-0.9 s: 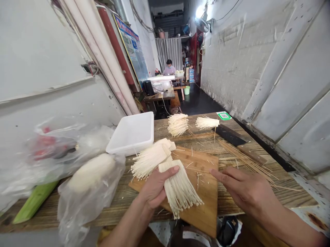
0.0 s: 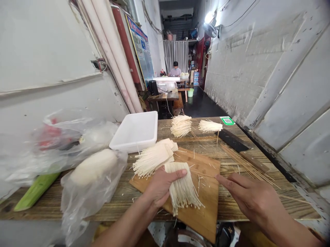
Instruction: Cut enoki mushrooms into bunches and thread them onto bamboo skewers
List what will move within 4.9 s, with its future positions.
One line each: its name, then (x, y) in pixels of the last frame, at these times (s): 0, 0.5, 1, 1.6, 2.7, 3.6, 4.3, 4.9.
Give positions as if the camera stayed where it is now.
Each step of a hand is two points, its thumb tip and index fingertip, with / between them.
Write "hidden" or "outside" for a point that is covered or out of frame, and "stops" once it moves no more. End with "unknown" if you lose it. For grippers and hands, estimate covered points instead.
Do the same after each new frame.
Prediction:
flat bunch of enoki mushrooms: (182, 185) (182, 185) (183, 184) (183, 188) (185, 188) (186, 190) (190, 190) (189, 186)
left hand: (189, 171)/(185, 165) (191, 173)/(188, 164) (191, 169)/(190, 162) (192, 172)/(192, 165) (194, 176)/(192, 164) (193, 177)/(193, 165) (199, 178)/(197, 165) (194, 172)/(195, 168)
right hand: (234, 186)/(216, 176) (235, 187)/(216, 176) (231, 182)/(215, 175) (231, 180)/(215, 175) (228, 183)/(212, 178) (232, 182)/(213, 176) stops

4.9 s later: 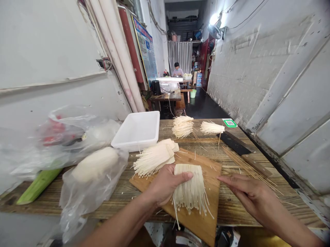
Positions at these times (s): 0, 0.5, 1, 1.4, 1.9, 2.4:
left hand: (196, 174)/(196, 170) (197, 178)/(199, 170) (196, 176)/(197, 169) (195, 177)/(197, 173) (193, 177)/(194, 178) (195, 178)/(196, 178)
right hand: (232, 185)/(215, 179) (227, 182)/(211, 180) (224, 180)/(210, 177) (230, 183)/(214, 178) (230, 187)/(213, 182) (230, 186)/(213, 181)

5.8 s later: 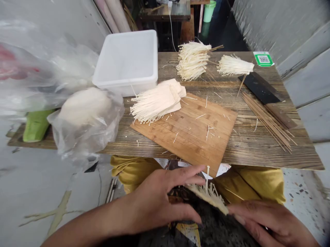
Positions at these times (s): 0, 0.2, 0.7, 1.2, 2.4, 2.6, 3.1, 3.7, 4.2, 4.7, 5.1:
flat bunch of enoki mushrooms: (209, 196) (207, 182) (202, 184) (202, 185) (204, 189) (205, 189) (205, 189) (206, 189) (207, 192) (207, 189) (217, 155)
thin bamboo skewer: (230, 213) (229, 192) (228, 194) (231, 193) (232, 195) (233, 196) (230, 195) (233, 197) (235, 198) (230, 194) (245, 163)
left hand: (205, 223)/(209, 167) (204, 192)/(210, 178) (207, 181)/(209, 179) (207, 183)/(210, 179) (209, 185)/(214, 186) (209, 186)/(214, 187) (212, 186)/(215, 190) (209, 185)/(215, 186) (214, 189)/(217, 191) (214, 189)/(219, 180) (224, 152)/(226, 142)
right hand: (241, 224)/(220, 213) (232, 198)/(220, 197) (232, 194)/(217, 193) (235, 196)/(220, 194) (238, 198)/(222, 198) (238, 197)/(222, 199) (234, 194)/(223, 202) (238, 198)/(224, 202) (239, 198)/(225, 204) (231, 191)/(223, 201) (248, 166)/(230, 167)

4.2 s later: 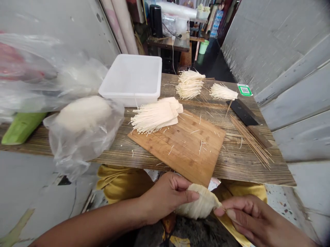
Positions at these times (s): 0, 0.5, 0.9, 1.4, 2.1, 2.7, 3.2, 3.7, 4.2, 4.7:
flat bunch of enoki mushrooms: (200, 202) (199, 199) (208, 167) (206, 140) (206, 141) stops
thin bamboo skewer: (223, 209) (220, 204) (231, 175) (207, 157) (206, 159) (207, 162) (207, 163) (207, 163) (207, 163) (207, 160)
left hand: (206, 198)/(209, 202) (206, 199)/(210, 191) (215, 164)/(216, 155) (184, 141)/(194, 135) (189, 159)/(193, 147) (189, 159)/(193, 147) (189, 158)/(193, 148) (189, 159)/(193, 148) (188, 157)/(193, 148) (187, 156)/(194, 148)
right hand: (227, 208)/(215, 216) (220, 200)/(214, 213) (233, 177)/(219, 178) (212, 159)/(204, 154) (216, 168)/(206, 158) (218, 174)/(206, 159) (219, 175)/(207, 161) (219, 174)/(207, 160) (219, 174)/(207, 160) (218, 169)/(207, 159)

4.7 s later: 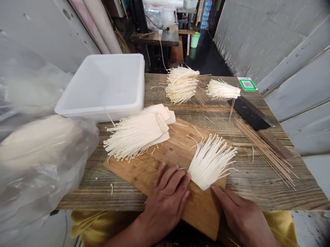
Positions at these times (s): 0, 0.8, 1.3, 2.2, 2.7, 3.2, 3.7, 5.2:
flat bunch of enoki mushrooms: (210, 163) (206, 160) (205, 161) (205, 161) (205, 161) (206, 161) (206, 160) (202, 159)
left hand: (185, 189)/(193, 175) (181, 189)/(188, 170) (186, 192)/(190, 174) (184, 191)/(190, 173) (184, 191)/(190, 173) (183, 191)/(190, 173) (185, 191)/(190, 174) (192, 194)/(200, 173)
right hand: (229, 201)/(212, 186) (224, 199)/(213, 197) (225, 200)/(210, 191) (223, 198)/(210, 194) (226, 201)/(209, 188) (224, 199)/(205, 184) (222, 195)/(208, 188) (231, 207)/(218, 198)

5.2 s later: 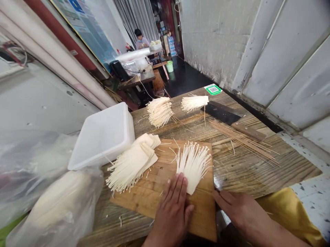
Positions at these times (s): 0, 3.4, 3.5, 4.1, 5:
flat bunch of enoki mushrooms: (193, 167) (194, 101) stops
thin bamboo skewer: hidden hidden hidden (225, 140) (190, 179)
flat bunch of enoki mushrooms: hidden (129, 162) (129, 162) (129, 162) (121, 165)
left hand: (188, 203)/(187, 181) (155, 193)/(158, 182) (150, 188)/(151, 176) (143, 156)/(139, 144) (114, 146)/(118, 140)
right hand: (225, 203)/(212, 199) (235, 134)/(237, 132) unknown

